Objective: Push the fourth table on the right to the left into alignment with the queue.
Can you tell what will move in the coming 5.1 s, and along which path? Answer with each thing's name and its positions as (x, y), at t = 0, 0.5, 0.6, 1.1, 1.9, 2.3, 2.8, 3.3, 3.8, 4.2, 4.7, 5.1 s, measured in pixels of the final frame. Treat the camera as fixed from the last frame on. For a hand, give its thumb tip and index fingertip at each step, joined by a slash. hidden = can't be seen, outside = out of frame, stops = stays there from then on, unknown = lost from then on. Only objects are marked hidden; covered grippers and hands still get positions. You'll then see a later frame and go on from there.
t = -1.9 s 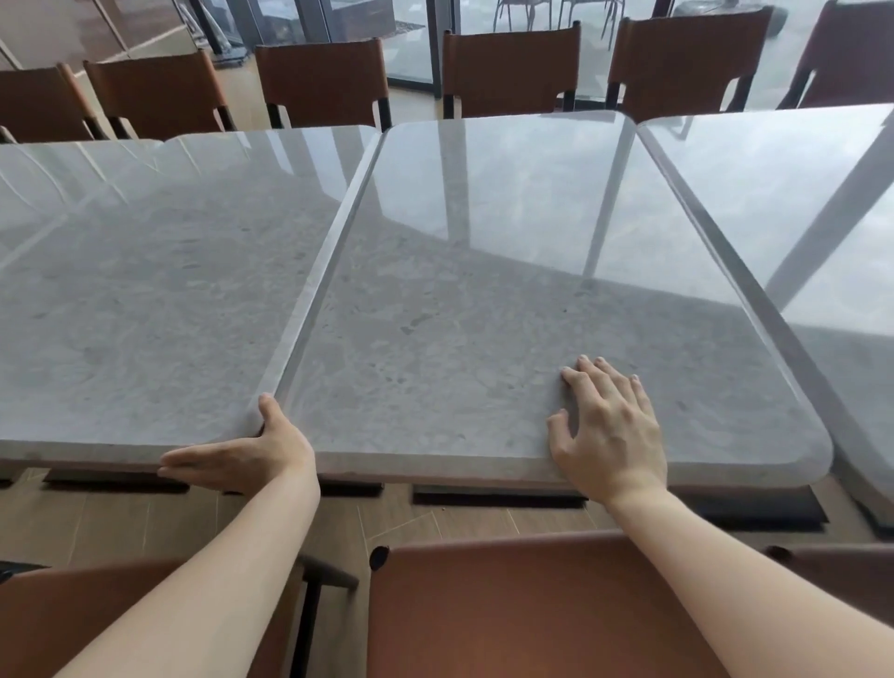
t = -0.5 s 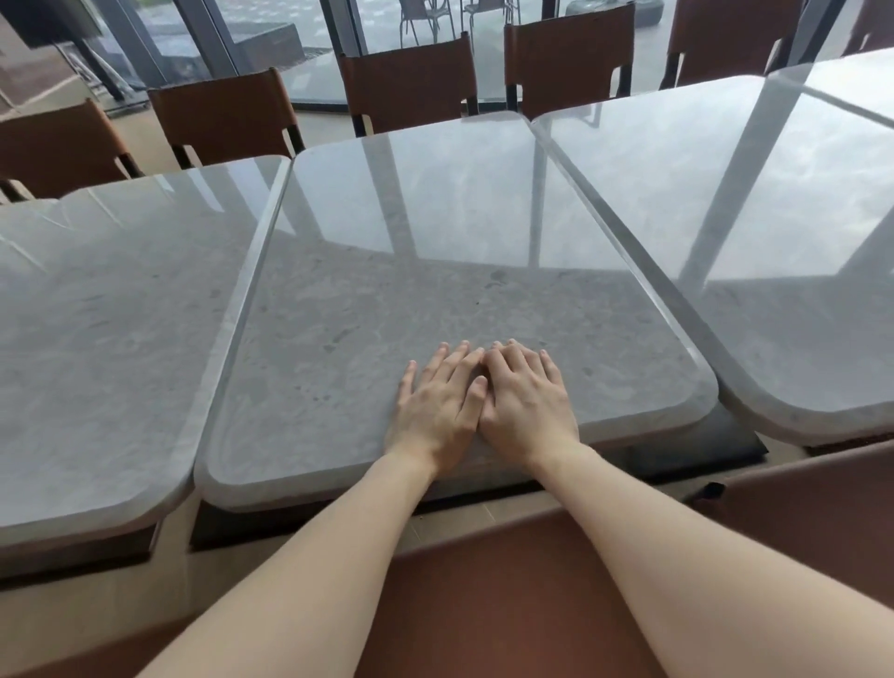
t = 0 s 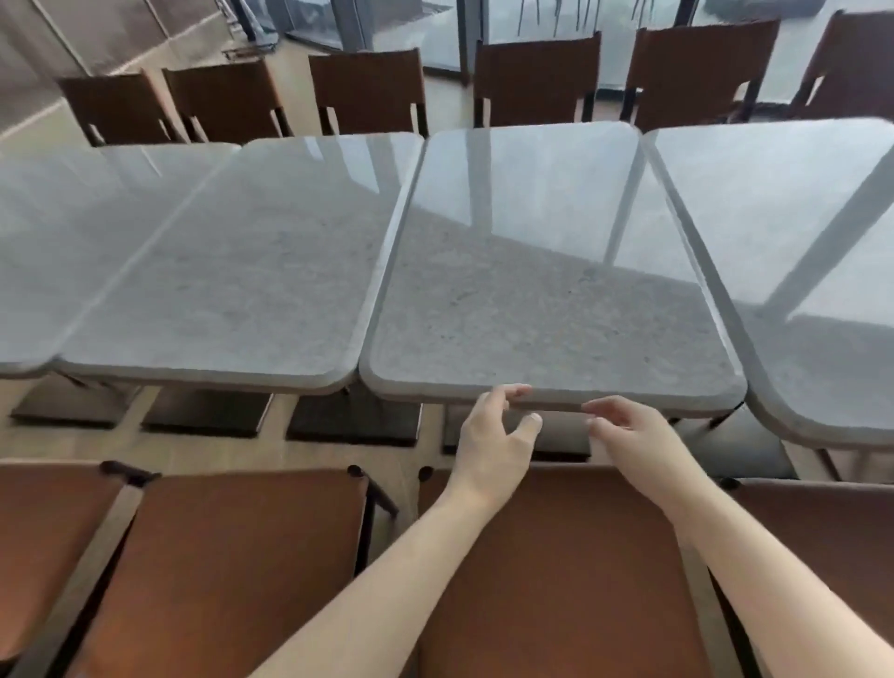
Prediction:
left hand: (533, 411)/(531, 384) outside/(54, 590) outside/(7, 637) (285, 482)/(235, 446) (445, 381)/(426, 360) (498, 298)/(500, 264) (46, 503)/(52, 387) unknown
right hand: (588, 421)/(577, 409) (456, 520)/(418, 489) (423, 533)/(387, 498) (528, 384)/(498, 359) (515, 413)/(489, 374) (544, 330)/(527, 323) (245, 470)/(178, 416) unknown

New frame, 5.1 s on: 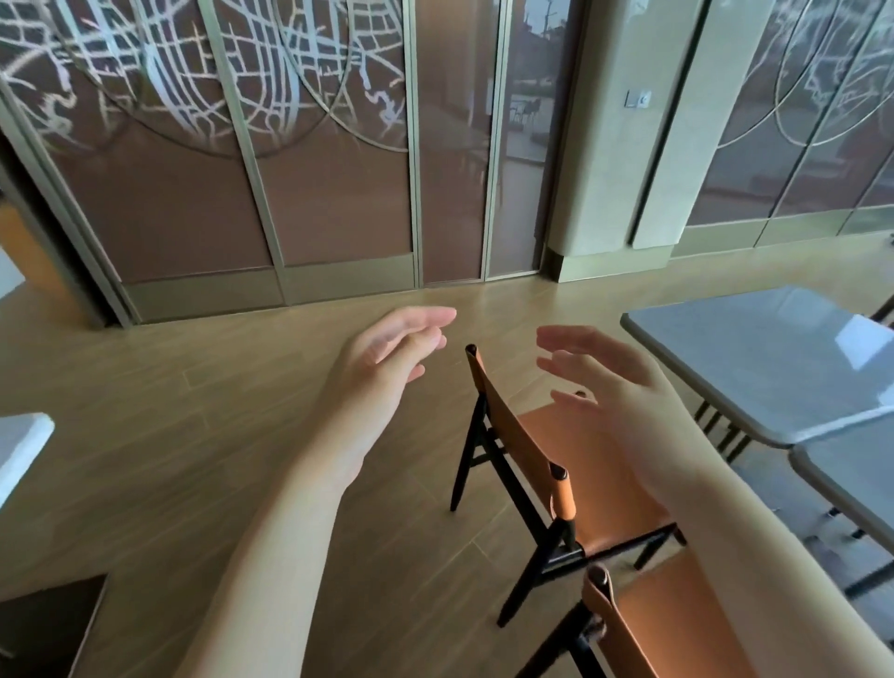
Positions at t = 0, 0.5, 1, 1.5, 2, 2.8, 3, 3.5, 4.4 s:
left hand: (431, 331)/(462, 317) (440, 218)/(456, 217) (431, 170)/(435, 161) (423, 156)/(431, 156) (498, 152)/(506, 151) (649, 131)/(656, 129) (684, 116)/(695, 114) (785, 113)/(797, 111) outside
right hand: (558, 353)/(537, 329) (492, 216)/(482, 204) (469, 180)/(462, 171) (455, 155)/(450, 147) (523, 156)/(521, 148) (655, 140)/(664, 134) (691, 129)/(702, 122) (798, 124)/(812, 120) outside

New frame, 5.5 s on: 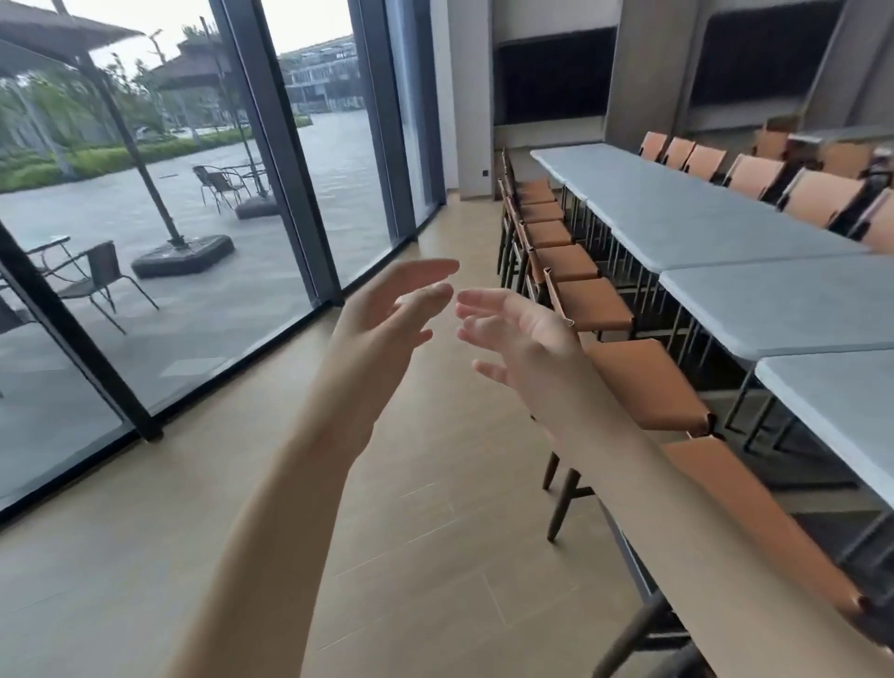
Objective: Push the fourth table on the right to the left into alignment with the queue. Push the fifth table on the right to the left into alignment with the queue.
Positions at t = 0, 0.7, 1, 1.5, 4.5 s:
left hand: (446, 287)/(461, 266) (418, 196)/(429, 189) (481, 197)/(491, 194) (553, 158)/(563, 157) (721, 301)/(750, 306)
right hand: (468, 314)/(453, 289) (437, 213)/(441, 204) (495, 210)/(499, 205) (564, 194)/(563, 189) (765, 352)/(773, 370)

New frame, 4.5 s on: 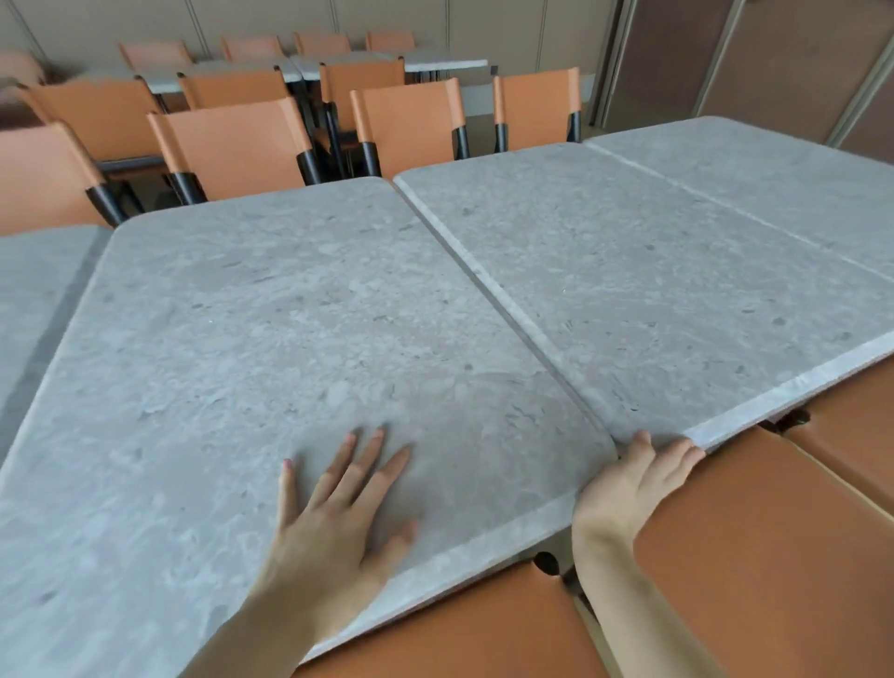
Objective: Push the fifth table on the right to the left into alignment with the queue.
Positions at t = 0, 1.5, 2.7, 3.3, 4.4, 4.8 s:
grey marble-top table: (286, 370) (306, 447) (314, 459) (315, 460) outside outside
left hand: (417, 524)/(412, 439) (428, 655)/(393, 494) (425, 656)/(394, 492) (415, 638)/(390, 489) (275, 621)/(282, 565) outside
right hand: (642, 440)/(682, 438) (474, 578)/(481, 439) (472, 571)/(481, 436) (470, 566)/(479, 433) (308, 555)/(344, 476) (86, 583)/(101, 513)

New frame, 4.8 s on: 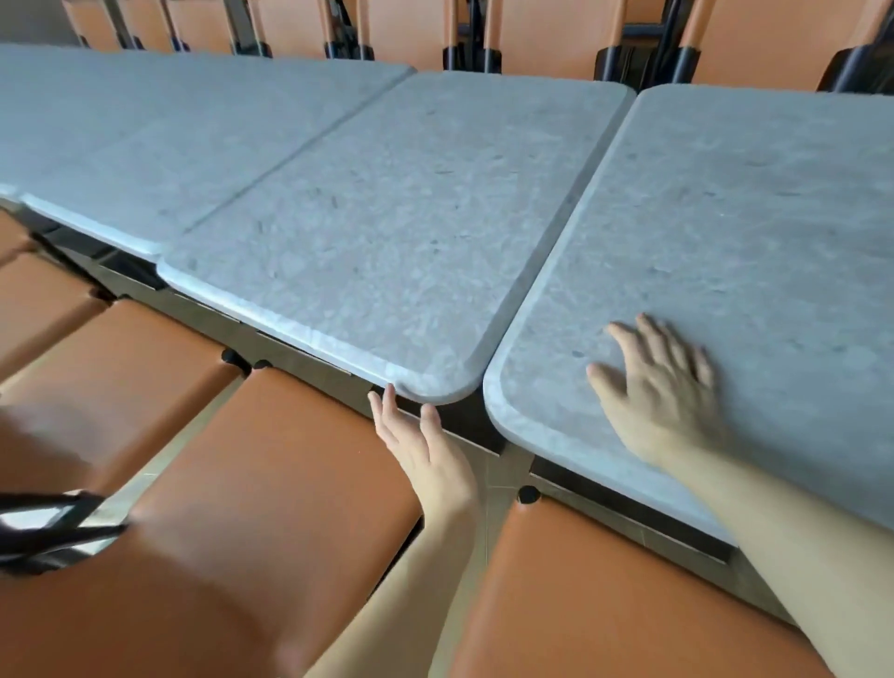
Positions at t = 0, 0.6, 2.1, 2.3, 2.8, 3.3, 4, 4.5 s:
left hand: (420, 413)/(388, 386) (440, 382)/(390, 391) (462, 369)/(387, 388) (468, 398)/(389, 378) (10, 433)/(27, 354) unknown
right hand: (597, 368)/(614, 328) (594, 372)/(614, 330) (595, 368)/(617, 330) (575, 366)/(605, 356) outside/(66, 292) unknown

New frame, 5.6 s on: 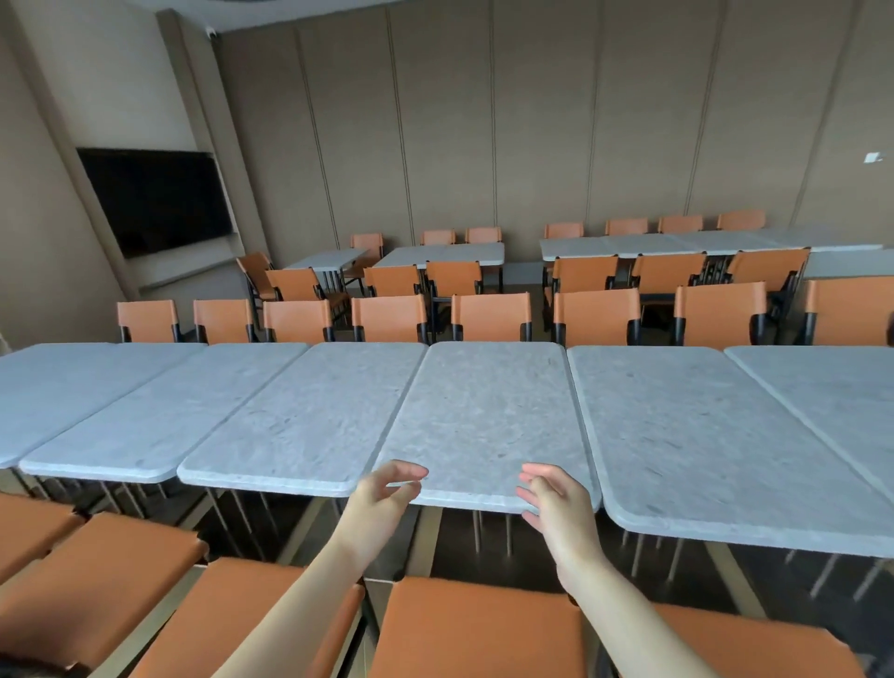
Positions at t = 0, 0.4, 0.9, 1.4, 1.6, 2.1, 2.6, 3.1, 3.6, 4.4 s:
grey marble-top table: (489, 415) (489, 415) (489, 415) (489, 415) (489, 415) (483, 429) (482, 428) (479, 430) (479, 434) (476, 444)
left hand: (410, 487)/(427, 478) (361, 461)/(373, 455) (443, 495)/(446, 492) (458, 481)/(470, 506) (456, 488)/(464, 506) (450, 480)/(453, 481) (452, 480)/(455, 484) (453, 479)/(454, 486) (452, 483)/(453, 488) (502, 528)/(511, 546)
right hand: (535, 483)/(518, 472) (470, 483)/(458, 473) (533, 511)/(529, 500) (536, 483)/(544, 500) (540, 490)/(533, 503) (528, 484)/(526, 491) (526, 485)/(524, 491) (523, 486)/(523, 494) (522, 490)/(522, 498) (536, 498)/(529, 515)

